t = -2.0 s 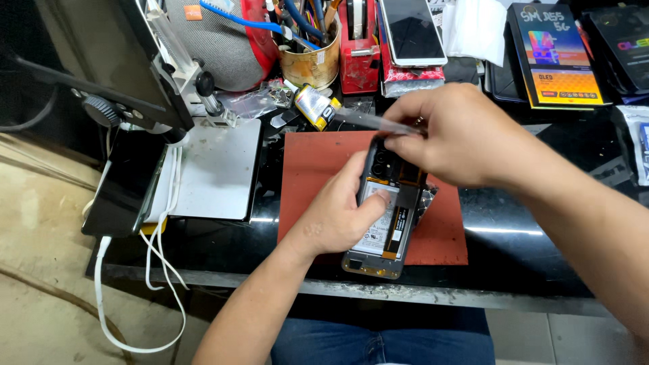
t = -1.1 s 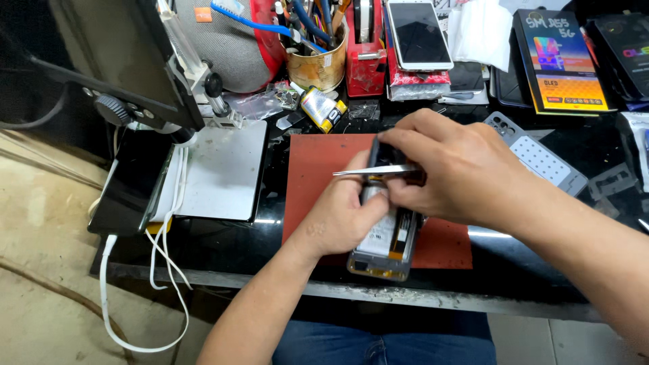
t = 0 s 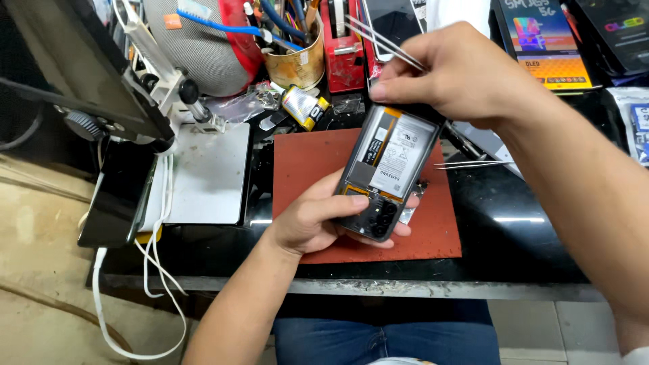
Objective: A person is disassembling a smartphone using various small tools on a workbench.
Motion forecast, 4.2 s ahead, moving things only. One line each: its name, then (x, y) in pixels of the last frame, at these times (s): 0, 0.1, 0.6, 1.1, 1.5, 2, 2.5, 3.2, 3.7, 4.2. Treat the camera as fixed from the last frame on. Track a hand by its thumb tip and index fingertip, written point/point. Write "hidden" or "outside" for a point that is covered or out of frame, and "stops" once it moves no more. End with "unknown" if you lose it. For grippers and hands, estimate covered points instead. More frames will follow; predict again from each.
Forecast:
opened smartphone with exposed battery: (389, 170) (383, 163) (331, 127) (329, 123) (328, 123) (324, 123) (326, 126) (323, 125) stops
metal tweezers: (385, 44) (383, 44) (396, 171) (399, 175) (399, 173) (394, 171) (403, 175) (402, 189) stops
black triple camera lens cover: (383, 218) (382, 216) (357, 181) stops
left hand: (367, 203)/(400, 178) (378, 202)/(397, 165) (351, 175)/(365, 141) (353, 173)/(361, 138) (352, 173)/(358, 136) (350, 169)/(354, 136) (350, 173)/(355, 135) (349, 173)/(348, 132) stops
right hand: (371, 95)/(384, 90) (369, 69)/(375, 65) (420, 186)/(405, 164) (421, 180)/(404, 168) (419, 180)/(404, 167) (421, 179)/(397, 169) (412, 183)/(397, 165) (414, 198)/(408, 183) (408, 201)/(401, 188) (407, 202)/(399, 191)

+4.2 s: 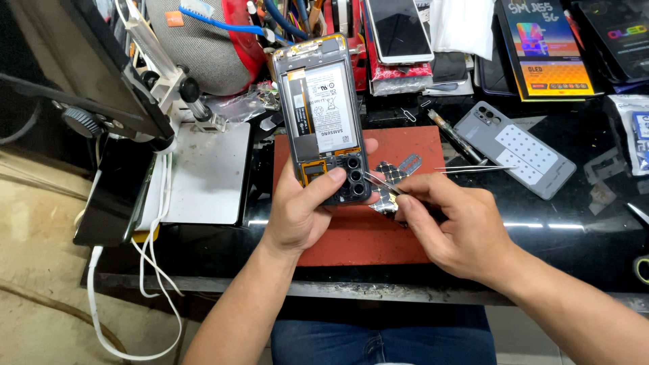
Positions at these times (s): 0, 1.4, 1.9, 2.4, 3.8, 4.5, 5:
opened smartphone with exposed battery: (321, 120) (322, 121) (328, 125) (318, 121) (338, 130) (332, 124) (331, 127)
metal tweezers: (398, 191) (405, 183) (406, 187) (399, 184) (380, 175) (406, 161) (447, 164)
black triple camera lens cover: (356, 175) (356, 177) (358, 180) (353, 175) (367, 179) (370, 171) (444, 150)
left hand: (345, 172)/(353, 131) (345, 172)/(352, 129) (351, 175)/(358, 134) (346, 170)/(353, 134) (335, 152)/(351, 128) (320, 145)/(348, 128) (324, 146)/(346, 122)
right hand: (406, 202)/(399, 190) (415, 189)/(415, 179) (412, 189)/(410, 181) (408, 190)/(403, 183) (361, 203)/(370, 151) (364, 187)/(379, 145) (399, 160)/(399, 153)

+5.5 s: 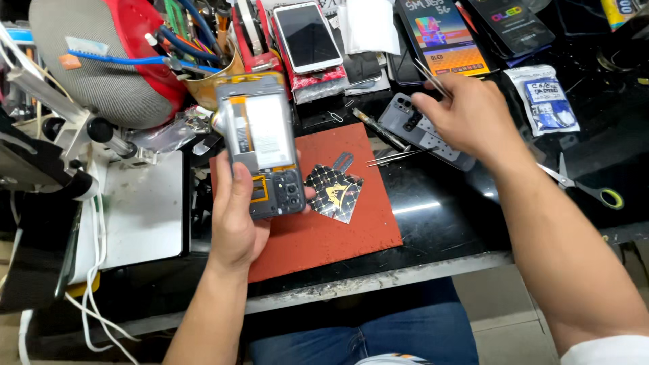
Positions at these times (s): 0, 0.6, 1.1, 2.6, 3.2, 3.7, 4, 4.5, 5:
opened smartphone with exposed battery: (261, 145) (330, 145) (271, 111) (226, 105) (248, 101) (258, 103) (258, 103) (258, 102) (267, 106)
metal tweezers: (434, 81) (403, 84) (387, 101) (455, 115) stops
craft knife with dark handle: (380, 130) (380, 130) (380, 130) (315, 153) (316, 169) (316, 174) (317, 174) (319, 176) (314, 179)
left hand: (233, 165)/(259, 143) (179, 120)/(290, 125) (232, 99)/(277, 76) (196, 116)/(237, 83) (226, 137)/(255, 97) (235, 133)/(253, 91) (234, 132)/(252, 91) (236, 134)/(250, 89) (248, 135)/(259, 91)
right hand: (421, 101)/(426, 91) (394, 106)/(392, 119) (405, 111)/(380, 103) (306, 152)/(300, 146) (307, 166)/(302, 162) (303, 176)/(294, 167) (307, 175)/(298, 165) (311, 179)/(305, 171) (310, 181)/(304, 178)

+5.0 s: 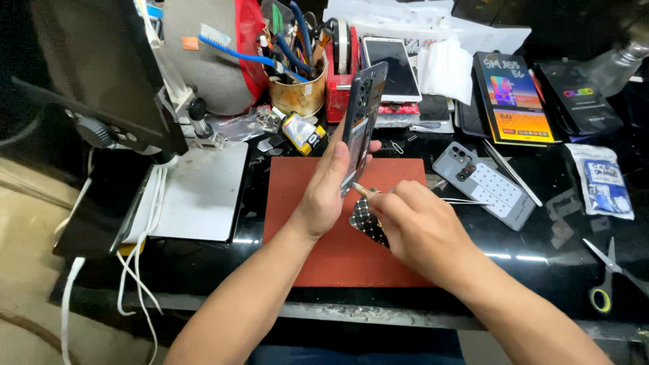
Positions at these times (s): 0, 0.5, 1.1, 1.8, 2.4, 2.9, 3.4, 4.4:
opened smartphone with exposed battery: (361, 127) (355, 122) (352, 124) (349, 125) (341, 125) (342, 125) (351, 130) (335, 125)
left hand: (340, 149)/(353, 112) (331, 144)/(347, 111) (328, 147)/(348, 112) (324, 143)/(346, 112) (312, 132)/(359, 114) (314, 135)/(362, 117) (331, 150)/(360, 123) (307, 130)/(347, 109)
right hand: (378, 205)/(374, 200) (373, 205)/(377, 168) (390, 197)/(377, 175) (366, 209)/(366, 184) (387, 201)/(381, 187) (383, 206)/(380, 194) (385, 210)/(382, 187) (382, 211)/(375, 196)

